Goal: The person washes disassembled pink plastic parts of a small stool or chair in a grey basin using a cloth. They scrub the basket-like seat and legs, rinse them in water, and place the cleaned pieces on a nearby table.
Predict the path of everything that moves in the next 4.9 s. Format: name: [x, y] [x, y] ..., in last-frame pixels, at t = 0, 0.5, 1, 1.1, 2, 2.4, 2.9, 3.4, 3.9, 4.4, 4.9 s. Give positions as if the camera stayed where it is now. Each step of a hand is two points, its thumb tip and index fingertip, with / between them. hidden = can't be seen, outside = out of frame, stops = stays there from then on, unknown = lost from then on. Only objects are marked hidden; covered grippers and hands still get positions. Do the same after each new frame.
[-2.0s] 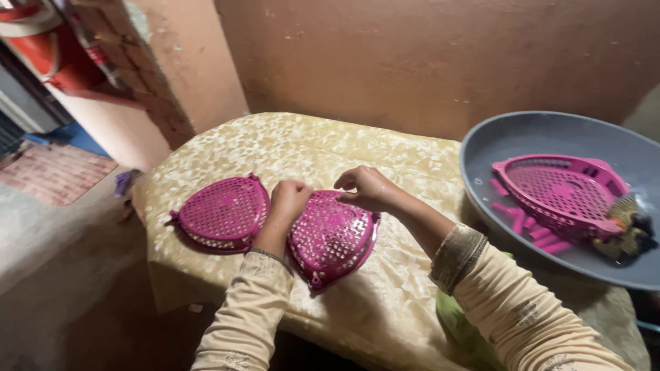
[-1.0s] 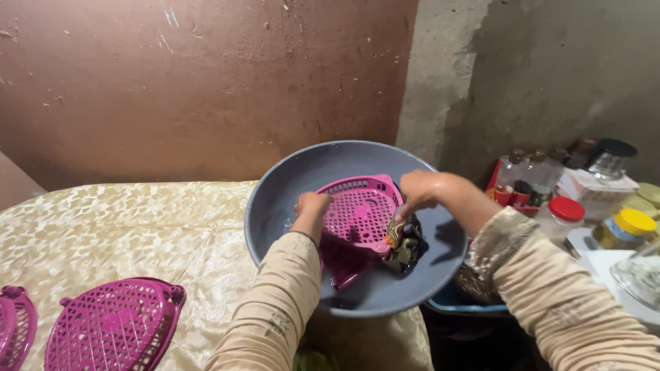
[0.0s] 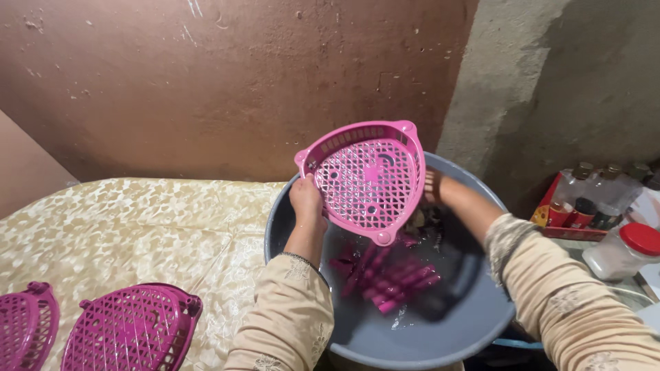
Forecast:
pink plastic lattice basket: [364, 179] [358, 177] [336, 174] [338, 174] [383, 205] [402, 220] [388, 215] [362, 191] [368, 180] [379, 193] [388, 221]
dark patterned wash cloth: [421, 214] [395, 240] [407, 221] [404, 223] [350, 214] [390, 219] [371, 205] [391, 197] [370, 241] [375, 197] [393, 161]
left hand: [309, 175]/[319, 177] [304, 160]/[310, 155] [293, 164]/[286, 153] [296, 164]/[289, 153] [317, 175]/[333, 178] [354, 172]/[358, 169] [346, 166]/[352, 165] [333, 167]/[328, 146] [328, 162]/[323, 147] [342, 163]/[342, 147] [363, 192]/[370, 157]
right hand: [413, 202]/[408, 183] [368, 247]/[360, 227] [400, 208]/[400, 194] [405, 219]/[400, 195] [359, 230]/[342, 217] [378, 190]/[375, 174] [369, 214]/[361, 206] [399, 194]/[392, 173] [372, 236]/[356, 225] [375, 187]/[369, 164] [396, 158]/[392, 134]

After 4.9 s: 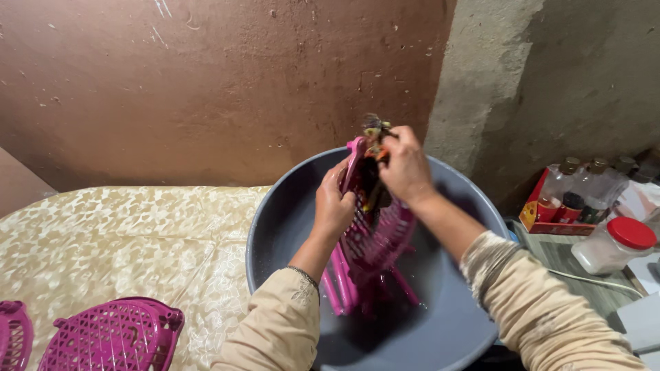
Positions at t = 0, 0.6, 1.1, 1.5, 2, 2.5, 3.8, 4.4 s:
pink plastic lattice basket: [374, 225] [379, 229] [375, 236] [373, 242] [366, 240] [361, 233] [341, 184] [366, 232]
dark patterned wash cloth: [373, 165] [382, 187] [382, 199] [392, 200] [390, 199] [389, 202] [398, 202] [413, 210]
left hand: [347, 196]/[353, 161] [345, 197]/[351, 167] [348, 204]/[359, 175] [351, 205]/[361, 176] [349, 206]/[359, 179] [339, 201]/[351, 171] [305, 178]/[293, 155] [349, 204]/[360, 169]
right hand: [378, 161]/[374, 136] [384, 166]/[377, 146] [370, 171]/[362, 151] [375, 161]/[377, 155] [383, 170]/[375, 159] [379, 172]/[381, 158] [395, 174]/[399, 170] [391, 191]/[390, 172]

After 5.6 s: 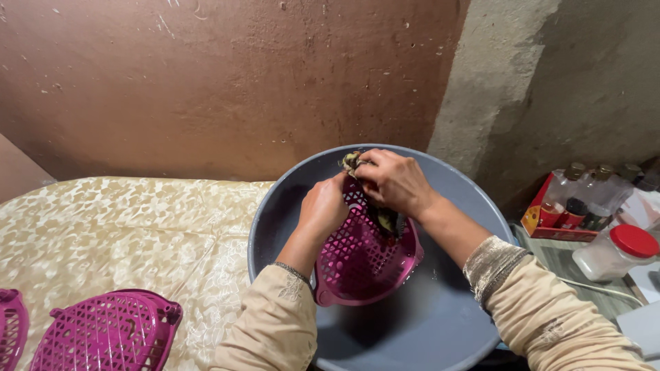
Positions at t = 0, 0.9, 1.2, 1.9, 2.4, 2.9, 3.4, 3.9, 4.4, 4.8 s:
pink plastic lattice basket: [365, 245] [372, 250] [370, 254] [369, 254] [371, 255] stops
dark patterned wash cloth: [377, 204] [390, 212] [396, 213] [398, 214] [398, 213] [397, 213] [396, 215] [396, 218] [394, 222] [400, 218]
left hand: [337, 203]/[349, 177] [343, 207]/[357, 180] [343, 208]/[362, 181] [345, 208]/[366, 182] stops
right hand: [364, 183]/[359, 173] [375, 186]/[366, 170] [382, 181]/[370, 172] [378, 186]/[376, 177] [379, 177]/[376, 174] [377, 178]/[374, 177] [373, 181]/[373, 178] [377, 190]/[373, 179] [378, 191]/[371, 173] [386, 185]/[374, 175]

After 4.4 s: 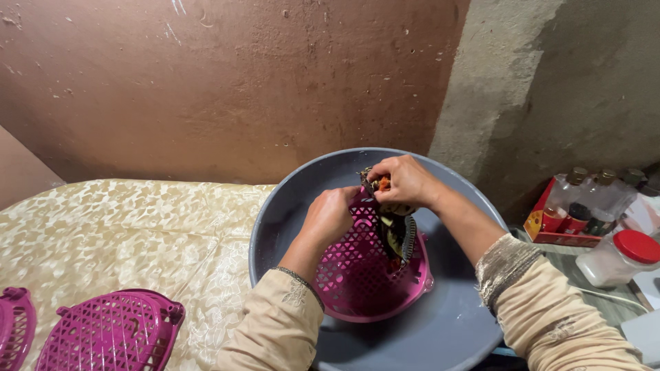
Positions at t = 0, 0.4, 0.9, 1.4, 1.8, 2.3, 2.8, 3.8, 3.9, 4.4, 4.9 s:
pink plastic lattice basket: [371, 260] [372, 261] [371, 258] [369, 220] [378, 225] [376, 223] [378, 223] [380, 193] [379, 196] [381, 182] [383, 183]
dark patterned wash cloth: [394, 225] [400, 221] [401, 217] [413, 172] [381, 187] [383, 191] [383, 195] [376, 205] [368, 209] [371, 216] [369, 215]
left hand: [344, 213]/[361, 189] [345, 211]/[364, 190] [347, 210]/[364, 186] [338, 195]/[337, 153] [354, 196]/[356, 151] [361, 196]/[362, 157] [363, 194]/[364, 158] [343, 183]/[329, 173] [341, 178]/[337, 166] [331, 167]/[352, 172] [343, 170]/[356, 164]
right hand: [378, 195]/[371, 177] [386, 188]/[374, 179] [385, 192]/[376, 182] [411, 147]/[414, 133] [368, 168]/[374, 153] [373, 162]/[375, 150] [374, 161]/[372, 152] [363, 171]/[357, 172] [350, 179]/[347, 182] [342, 207]/[349, 198] [352, 184]/[352, 197]

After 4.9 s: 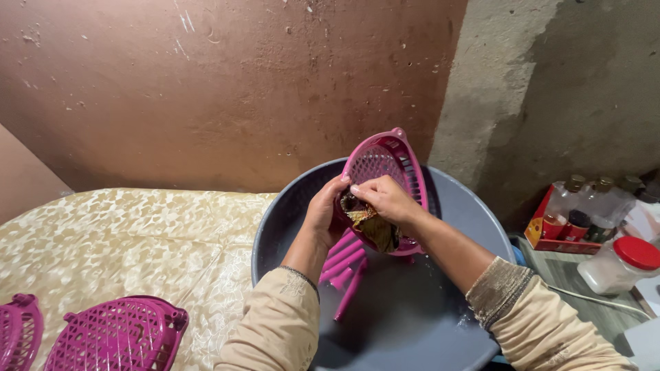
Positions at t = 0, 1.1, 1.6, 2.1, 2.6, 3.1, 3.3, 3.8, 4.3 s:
pink plastic lattice basket: [384, 190] [380, 179] [381, 175] [383, 173] [386, 177] [392, 183] [396, 200] [396, 206] [393, 199]
dark patterned wash cloth: [370, 222] [367, 221] [369, 220] [375, 218] [377, 224] [377, 228] [382, 216] [411, 185] [399, 170]
left hand: [345, 177]/[357, 171] [338, 182]/[350, 172] [338, 181]/[349, 170] [337, 180]/[348, 169] [337, 183]/[350, 170] [333, 177]/[355, 166] [359, 192]/[355, 166] [360, 210]/[364, 168] [355, 208]/[359, 164]
right hand: [354, 191]/[354, 204] [349, 213]/[349, 204] [350, 202]/[352, 208] [352, 215]/[353, 205] [356, 213]/[352, 207] [356, 210]/[352, 204] [367, 185]/[366, 173] [399, 147]/[397, 138] [393, 148]/[392, 130]

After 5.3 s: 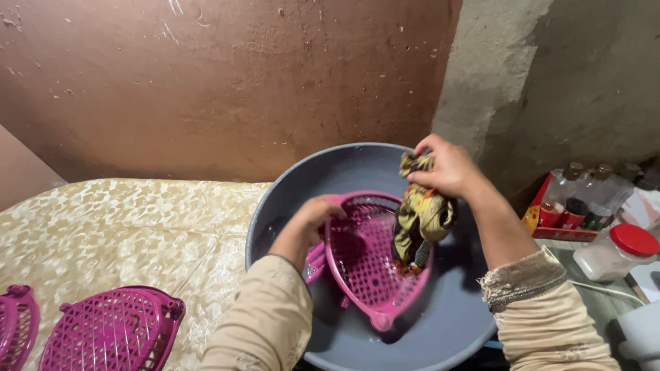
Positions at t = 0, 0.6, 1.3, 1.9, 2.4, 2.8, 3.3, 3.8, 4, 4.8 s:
pink plastic lattice basket: [375, 256] [364, 242] [330, 213] [331, 185] [373, 210] [372, 208] [349, 184] [360, 195] [376, 212] [334, 197]
dark patterned wash cloth: [421, 213] [413, 202] [384, 251] [387, 260] [346, 203] [370, 177] [389, 241] [418, 239] [455, 231] [408, 226]
left hand: [342, 213]/[345, 201] [320, 220]/[316, 213] [291, 187]/[284, 181] [294, 174]/[285, 160] [320, 166]/[326, 170] [327, 163]/[333, 167] [314, 156]/[312, 157] [329, 153]/[333, 149] [340, 163]/[327, 143] [295, 161]/[293, 182]
right hand: [413, 179]/[420, 156] [425, 178]/[414, 167] [409, 289]/[410, 279] [400, 259]/[395, 251] [349, 217]/[342, 175] [377, 190]/[371, 175] [362, 231]/[372, 229] [381, 235]/[361, 212] [432, 231]/[406, 218] [421, 269]/[415, 252]

